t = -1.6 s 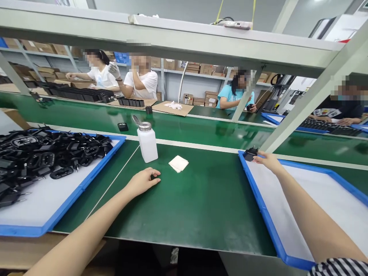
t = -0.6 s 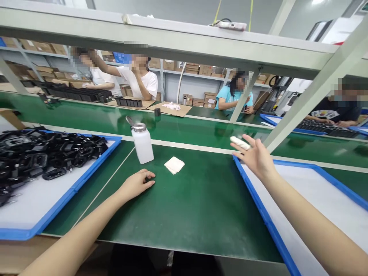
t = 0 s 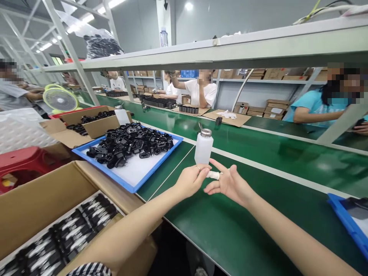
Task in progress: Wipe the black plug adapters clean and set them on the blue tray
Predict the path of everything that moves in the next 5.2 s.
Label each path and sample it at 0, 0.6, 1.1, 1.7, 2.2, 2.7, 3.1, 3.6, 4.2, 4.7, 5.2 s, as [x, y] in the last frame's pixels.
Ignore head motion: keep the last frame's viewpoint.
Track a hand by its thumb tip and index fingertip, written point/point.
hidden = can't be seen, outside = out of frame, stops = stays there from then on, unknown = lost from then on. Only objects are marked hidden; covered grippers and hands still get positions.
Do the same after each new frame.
black plug adapter body: [202, 132] [202, 132] [202, 132] [202, 132] [234, 148] [221, 186] [219, 186] [214, 190] [220, 187] stops
white wiping cloth: [230, 177] [230, 177] [230, 177] [230, 177] [230, 177] [230, 177] [228, 172] [217, 184] [249, 183] [255, 186] [254, 186]
left hand: [205, 165]/[210, 167] [208, 165]/[217, 168] [208, 165]/[220, 171] [206, 165]/[209, 175] [214, 194]/[213, 196] [214, 195]/[210, 188] [220, 192]/[215, 183] [218, 193]/[215, 185] [217, 195]/[214, 185] [154, 160]/[149, 155] [153, 155]/[150, 156]
right hand: [233, 160]/[210, 158] [278, 182]/[225, 153] [244, 180]/[222, 163] [235, 150]/[237, 147] [235, 150]/[236, 146] [233, 169]/[234, 170] [231, 173]/[235, 174] [222, 195]/[224, 198] [254, 185]/[258, 187] [265, 184]/[268, 185] [262, 186]/[263, 189]

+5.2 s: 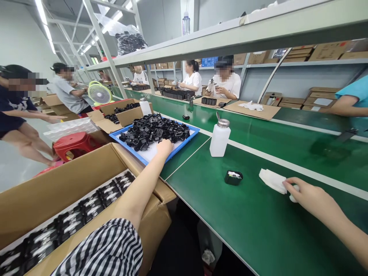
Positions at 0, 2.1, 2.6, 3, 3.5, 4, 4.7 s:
black plug adapter body: [233, 178] hidden hidden [239, 177] [237, 177] [242, 174] [238, 175]

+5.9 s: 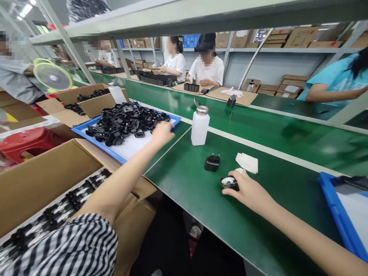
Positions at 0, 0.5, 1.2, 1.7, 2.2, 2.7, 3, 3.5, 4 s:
black plug adapter body: [212, 164] [212, 164] [212, 164] [212, 164] [212, 164] [212, 164] [212, 164] [216, 163] outside
black plug adapter body: [229, 184] [228, 184] [227, 184] [228, 185] [229, 183] [237, 185] [233, 183] [210, 171] outside
black two-pin plug cap: [213, 159] [213, 159] [213, 159] [213, 159] [213, 159] [213, 159] [213, 159] [216, 158] outside
black two-pin plug cap: [171, 126] [169, 125] [234, 179] [231, 182] [231, 179] [239, 181] [235, 179] [212, 165] outside
left hand: [176, 134]/[174, 129] [176, 127]/[174, 122] [223, 189]/[223, 170] [226, 189]/[228, 178] [227, 189]/[222, 182] [228, 188]/[229, 183] [226, 189]/[224, 182] [203, 178]/[199, 167] [203, 175]/[200, 168]
right hand: [224, 189]/[227, 180] [247, 170]/[243, 163] [237, 182]/[232, 176] [234, 188]/[230, 173] [233, 188]/[232, 181] [231, 188]/[235, 187] [232, 186]/[230, 182] [209, 178]/[216, 151] [345, 195]/[351, 181]

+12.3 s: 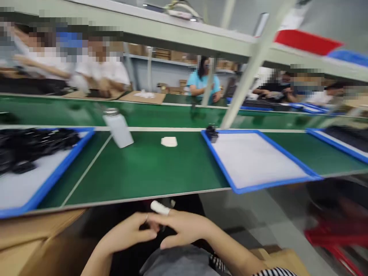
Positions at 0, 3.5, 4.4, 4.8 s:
left hand: [156, 230]/[158, 228] [155, 134]/[157, 136] [162, 150]/[166, 146] [161, 141]/[163, 137]
right hand: [159, 248]/[145, 215] [149, 128]/[152, 121] [165, 138]/[168, 138] [166, 133]/[166, 132]

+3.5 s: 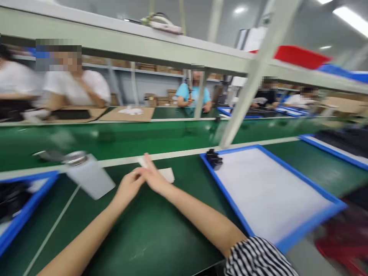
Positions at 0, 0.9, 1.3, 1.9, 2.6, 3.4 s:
white wiping cloth: [166, 175] [162, 176] [161, 168] [162, 162] [159, 166] [77, 150]
left hand: [145, 175]/[148, 175] [156, 192]/[160, 183] [154, 184]/[156, 176] [84, 161]/[72, 154] [84, 159]/[78, 155] [72, 205]/[73, 198]
right hand: [136, 169]/[141, 155] [159, 172]/[163, 172] [160, 166]/[159, 163] [164, 159]/[162, 157] [159, 161]/[157, 159] [69, 154]/[64, 147]

